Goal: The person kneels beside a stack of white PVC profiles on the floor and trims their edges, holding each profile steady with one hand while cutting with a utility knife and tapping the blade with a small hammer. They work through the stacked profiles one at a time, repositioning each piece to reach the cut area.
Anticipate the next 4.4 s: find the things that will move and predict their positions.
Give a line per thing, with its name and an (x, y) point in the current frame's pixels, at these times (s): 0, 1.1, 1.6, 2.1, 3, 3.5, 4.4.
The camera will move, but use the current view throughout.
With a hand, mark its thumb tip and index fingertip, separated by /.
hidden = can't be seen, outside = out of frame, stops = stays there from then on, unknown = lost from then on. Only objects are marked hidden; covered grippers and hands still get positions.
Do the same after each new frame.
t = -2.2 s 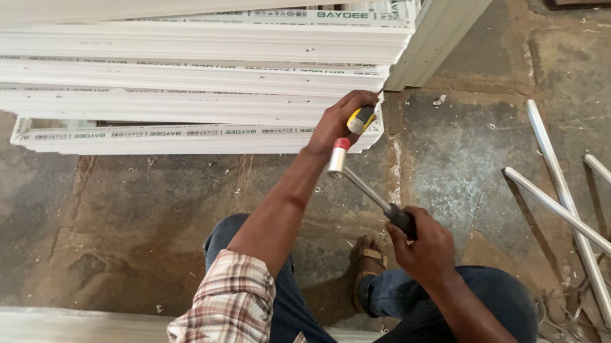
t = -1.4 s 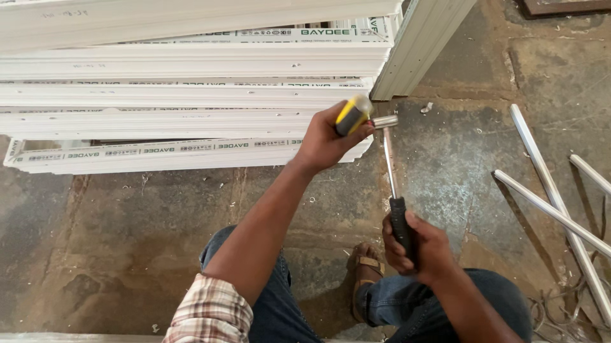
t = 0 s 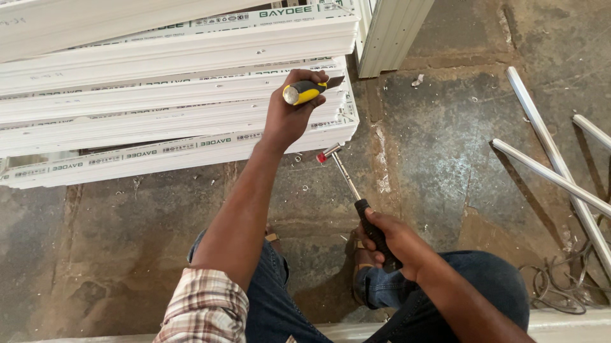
chisel with yellow and black handle: (313, 90) (319, 103) (332, 108) (324, 106) (317, 96) (315, 98) (320, 108)
small hammer with red tip and black grip: (359, 201) (358, 193) (354, 190) (335, 232) (334, 197) (332, 193) (331, 228)
left hand: (322, 99)/(318, 84) (332, 110)/(327, 95) (333, 108)/(340, 100) (334, 113)/(331, 96) (328, 103)/(324, 84) (327, 107)/(321, 89) (332, 116)/(326, 100)
right hand: (368, 210)/(367, 233) (365, 214)/(372, 228) (369, 222)/(378, 210) (357, 235)/(369, 224) (350, 222)/(361, 214) (350, 220)/(362, 214) (345, 225)/(360, 217)

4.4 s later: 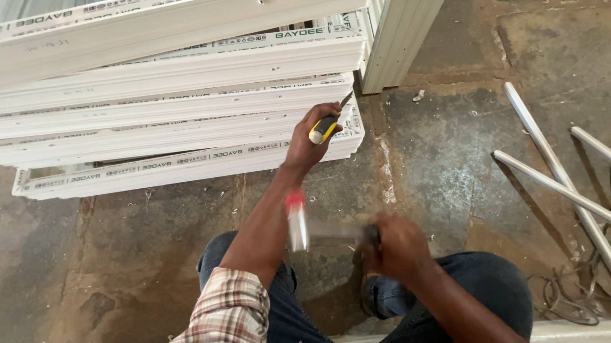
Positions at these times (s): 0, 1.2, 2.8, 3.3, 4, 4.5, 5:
chisel with yellow and black handle: (329, 120) (328, 115) hidden hidden (345, 107) (308, 93) (291, 107)
small hammer with red tip and black grip: (342, 233) (339, 227) hidden hidden (444, 158) (393, 168) (376, 120)

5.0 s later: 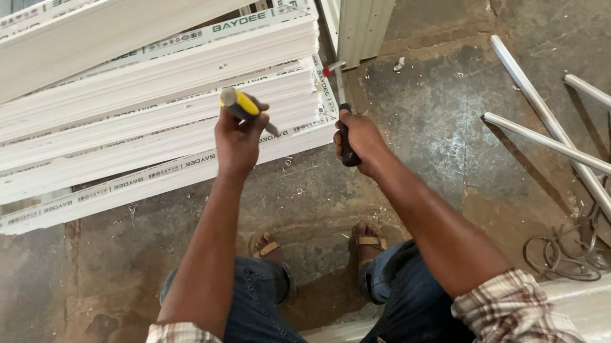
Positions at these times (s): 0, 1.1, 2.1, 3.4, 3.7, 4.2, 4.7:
chisel with yellow and black handle: (248, 111) (267, 120) (278, 120) (391, 75) (383, 76) stops
small hammer with red tip and black grip: (344, 110) (354, 110) (378, 110) (496, 128) (495, 129) (487, 120) (477, 119)
left hand: (266, 118)/(254, 103) (285, 131)/(278, 117) (297, 130)/(293, 112) (412, 82)/(428, 55) (406, 84)/(420, 57) (407, 82)/(414, 56) (404, 79)/(406, 58)
right hand: (343, 112)/(338, 126) (345, 113)/(339, 123) (375, 104)/(371, 113) (500, 121)/(488, 129) (497, 123)/(487, 130) (493, 122)/(475, 132) (487, 122)/(476, 135)

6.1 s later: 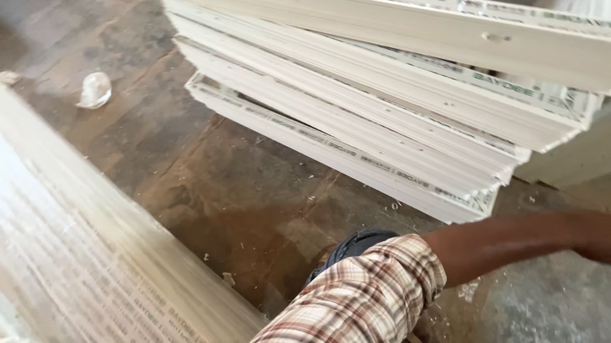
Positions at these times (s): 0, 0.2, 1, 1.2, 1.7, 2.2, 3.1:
chisel with yellow and black handle: hidden hidden (424, 162) (414, 170) (377, 165) (371, 167) (390, 166)
small hammer with red tip and black grip: hidden (565, 285) (431, 201) (416, 197) (385, 195) (379, 194) (392, 194)
right hand: outside/(608, 289) (587, 264)/(583, 269) (461, 227)/(453, 231) (512, 225)/(505, 240) (501, 167)/(503, 166) (508, 165)/(510, 166) (514, 175)/(513, 170)

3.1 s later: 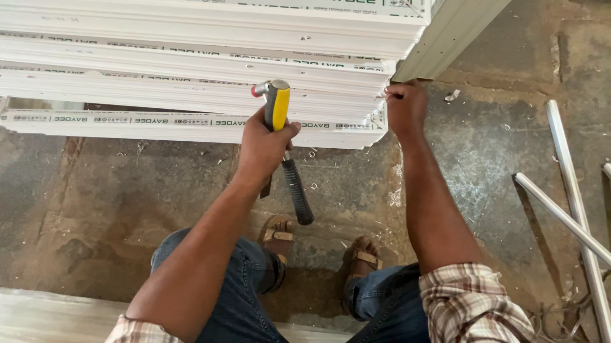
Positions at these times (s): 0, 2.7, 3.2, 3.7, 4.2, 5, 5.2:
chisel with yellow and black handle: (273, 131) hidden (299, 130) (283, 143) (289, 145) (298, 149) (300, 149)
small hammer with red tip and black grip: (287, 160) hidden (308, 161) (295, 172) (299, 176) (305, 176) (307, 177)

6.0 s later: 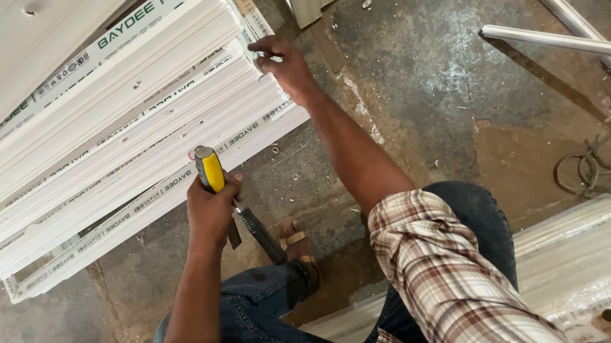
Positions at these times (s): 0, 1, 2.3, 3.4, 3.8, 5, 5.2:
chisel with yellow and black handle: (217, 191) (221, 188) (269, 124) (263, 145) (229, 128) (237, 23) (235, 20)
small hammer with red tip and black grip: (241, 210) (243, 206) (280, 170) (291, 165) (314, 100) (371, 68) (371, 71)
left hand: (240, 178)/(230, 181) (244, 175)/(234, 178) (283, 132)/(269, 120) (286, 136)/(280, 132) (244, 116)/(222, 107) (261, 35)/(227, 8) (259, 34)/(224, 7)
right hand: (250, 60)/(242, 44) (252, 52)/(256, 64) (342, 156)/(353, 149) (310, 201)/(313, 184) (321, 126)/(335, 136) (366, 85)/(373, 102) (366, 86)/(373, 104)

